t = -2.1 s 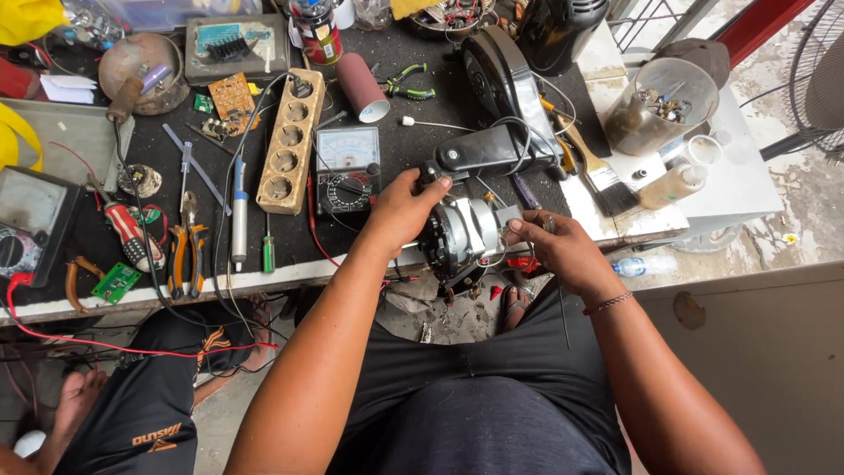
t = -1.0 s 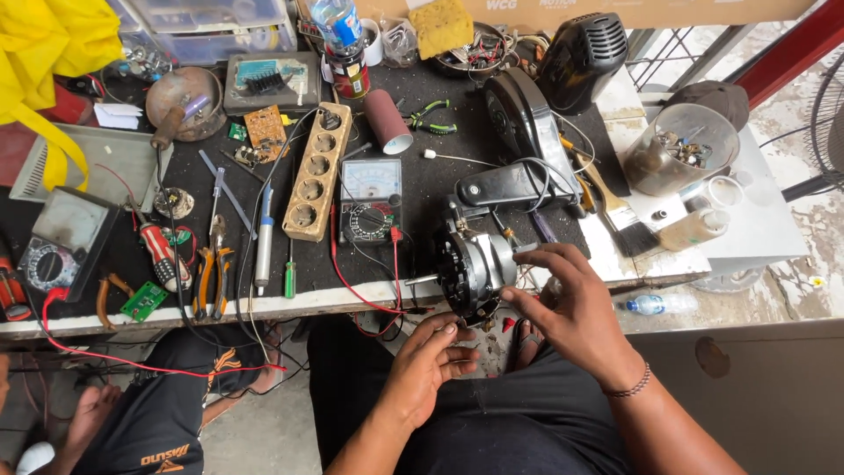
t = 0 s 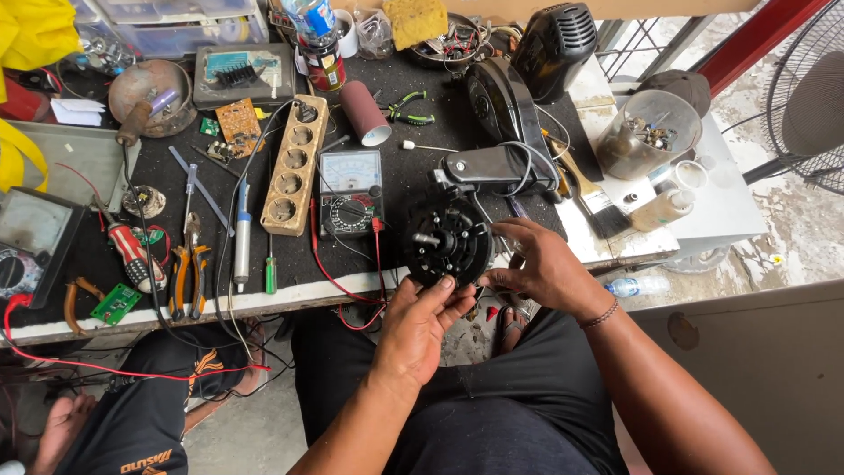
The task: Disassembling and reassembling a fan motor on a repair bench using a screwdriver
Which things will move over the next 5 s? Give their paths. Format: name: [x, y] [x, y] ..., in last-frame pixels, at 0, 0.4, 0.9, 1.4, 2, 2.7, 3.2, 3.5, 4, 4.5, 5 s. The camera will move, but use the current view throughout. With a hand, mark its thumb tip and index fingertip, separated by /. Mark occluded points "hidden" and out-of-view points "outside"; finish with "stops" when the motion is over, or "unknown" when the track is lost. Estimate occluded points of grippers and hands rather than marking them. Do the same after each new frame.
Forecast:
round black motor cover: [444, 244] [451, 239] [460, 239] [462, 238] [462, 236] [461, 236] [464, 236] [460, 234] stops
yellow screwdriver with blue cap: [550, 140] [550, 140] [550, 140] [550, 140] [550, 140] [550, 140] [550, 140] [550, 140] [550, 140] [550, 140] [539, 120]
thin screwdriver with clear handle: [518, 270] [515, 267] [563, 275] [594, 262] [544, 296] [730, 194] [630, 249] [588, 213] [590, 173] [570, 179] [567, 200]
left hand: [452, 279]/[446, 274] [460, 272]/[440, 266] [471, 286]/[442, 281] [493, 290]/[422, 201] [488, 282]/[438, 190] [497, 281]/[455, 192] [493, 277]/[461, 199] [489, 279]/[456, 200] stops
right hand: [482, 279]/[492, 230] [473, 284]/[475, 246] [526, 250]/[523, 234] [550, 232]/[551, 218] [502, 274]/[498, 244] [721, 186]/[739, 168] [603, 191]/[596, 199] [557, 182]/[555, 174] [578, 151]/[583, 136] [545, 128]/[549, 116] [534, 130]/[537, 125]

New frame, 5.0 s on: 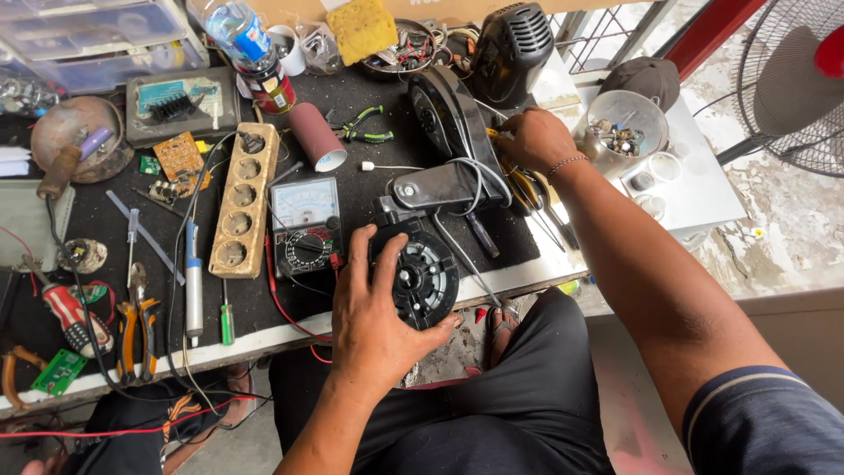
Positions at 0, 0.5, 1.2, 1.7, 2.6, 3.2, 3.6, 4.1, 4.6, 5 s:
yellow screwdriver with blue cap: [497, 135] [489, 125] [549, 146] [430, 307] [345, 343] [341, 338] [180, 419] [259, 349] [247, 343] [187, 378]
left hand: [452, 321]/[404, 241] [449, 320]/[400, 241] [455, 322]/[389, 235] [444, 327]/[382, 234] stops
right hand: [497, 140]/[501, 133] [507, 140]/[503, 125] [562, 148]/[577, 108] [502, 278]/[527, 227] [460, 296]/[508, 232] [423, 302]/[479, 237] [385, 306]/[389, 307] [382, 298]/[396, 333] [389, 325]/[412, 268] [399, 306]/[384, 266]

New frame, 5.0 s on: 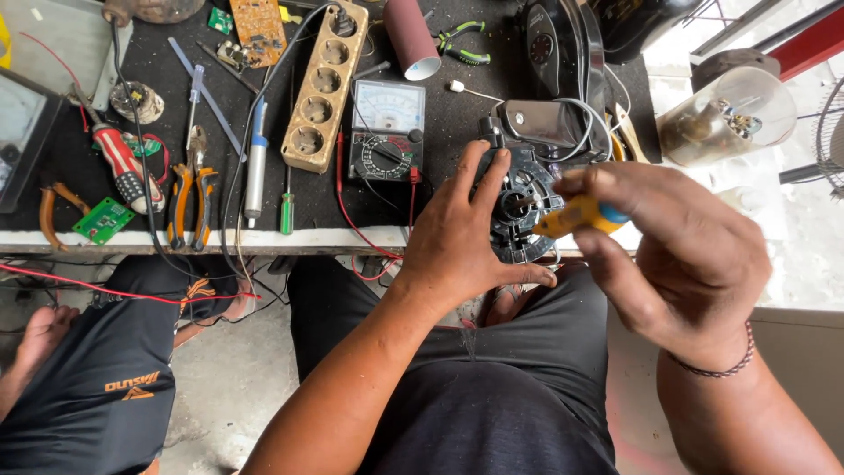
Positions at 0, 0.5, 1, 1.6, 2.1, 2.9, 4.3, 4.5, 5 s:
yellow screwdriver with blue cap: [570, 218] [588, 223] [620, 222] [584, 264] [686, 225] [588, 127] [560, 136] stops
left hand: [554, 282]/[502, 152] [548, 267]/[504, 152] [545, 267]/[503, 153] [535, 270]/[506, 155] [542, 270]/[505, 154] [540, 273]/[494, 175] [540, 271]/[497, 170] [543, 273]/[497, 173] [541, 273]/[498, 178]
right hand: [584, 226]/[592, 176] [589, 230]/[604, 180] [610, 234]/[657, 168] [532, 271]/[569, 255] [676, 220]/[696, 174] [581, 113]/[634, 79] [540, 154]/[559, 76] [584, 130]/[568, 70] [579, 134]/[588, 63]

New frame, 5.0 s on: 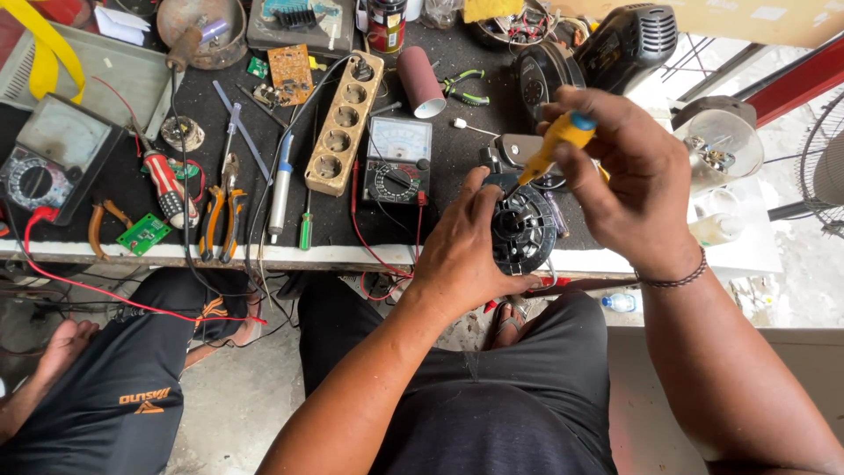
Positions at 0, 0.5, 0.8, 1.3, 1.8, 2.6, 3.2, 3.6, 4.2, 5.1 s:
yellow screwdriver with blue cap: [549, 152] [546, 154] [549, 155] [619, 170] [615, 175] [597, 177] [587, 174] [591, 178] [601, 177] [633, 184]
right hand: [559, 151]/[563, 97] [547, 152]/[557, 101] [540, 159]/[563, 104] [618, 161]/[669, 110] [613, 165]/[661, 117] [574, 170]/[620, 119] [598, 177]/[600, 122] [618, 176]/[600, 139] [618, 184]/[614, 126] [640, 181]/[685, 137]

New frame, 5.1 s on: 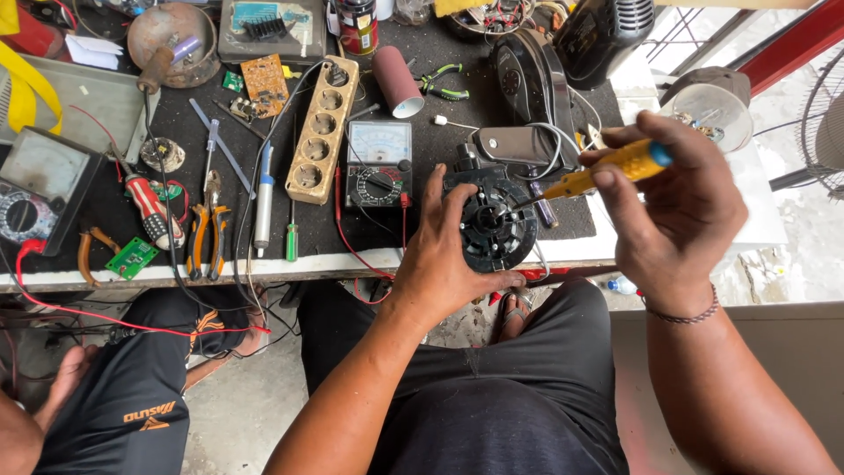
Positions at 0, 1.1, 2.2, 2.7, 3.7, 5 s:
yellow screwdriver with blue cap: [596, 175] [513, 195] [490, 192] [484, 195] [484, 197] [528, 258]
left hand: [523, 283]/[471, 190] [522, 280]/[450, 176] stops
right hand: [603, 172]/[643, 124] [498, 197]/[532, 146] [506, 195]/[476, 157] [492, 199]/[472, 155] [472, 220]/[476, 158] [483, 279]/[497, 208]

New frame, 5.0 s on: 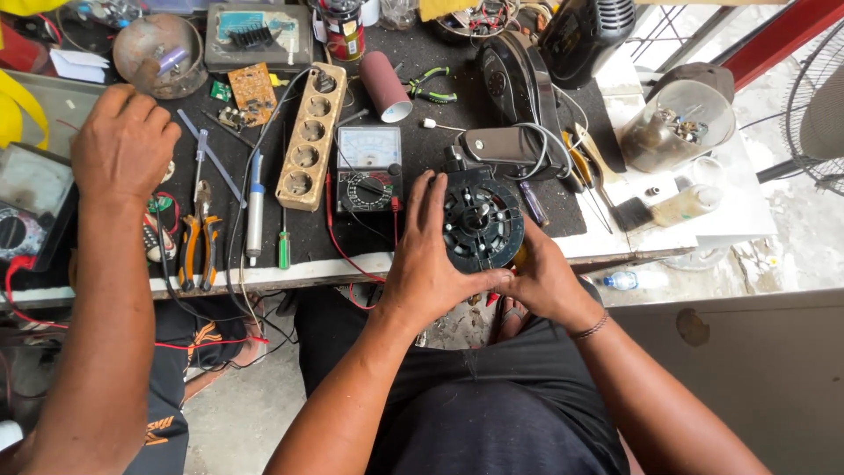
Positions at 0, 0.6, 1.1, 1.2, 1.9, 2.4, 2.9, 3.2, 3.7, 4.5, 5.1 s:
silver fan motor: [481, 228] [483, 227] [484, 226] [481, 227] [482, 227] [465, 233] [467, 226] [469, 227] [460, 226] [437, 231] [430, 239]
round black motor cover: [481, 222] [483, 217] [489, 217] [488, 217] [489, 214] [517, 188] [610, 211] [613, 195] [614, 152] [585, 123] [588, 126]
yellow screwdriver with blue cap: [520, 257] [519, 259] [523, 261] [541, 254] [558, 289] [585, 279] [641, 291] [630, 279] [629, 236] [594, 187] [605, 204]
left hand: [508, 277]/[440, 176] [506, 278]/[448, 166] [513, 279]/[455, 166] [512, 279]/[452, 165] [524, 293]/[433, 158] [487, 260]/[443, 177] [483, 260]/[446, 179] [485, 260]/[450, 181] [488, 259]/[433, 182] [463, 260]/[415, 206] [450, 263]/[401, 205]
right hand: [475, 279]/[487, 208] [467, 273]/[483, 226] [483, 270]/[497, 213] [529, 262]/[527, 213] [529, 242]/[520, 225] [566, 226]/[551, 213] [633, 240]/[636, 233] [632, 224]/[633, 222] [634, 170]/[638, 180] [603, 133]/[604, 146] [595, 147]/[595, 158]

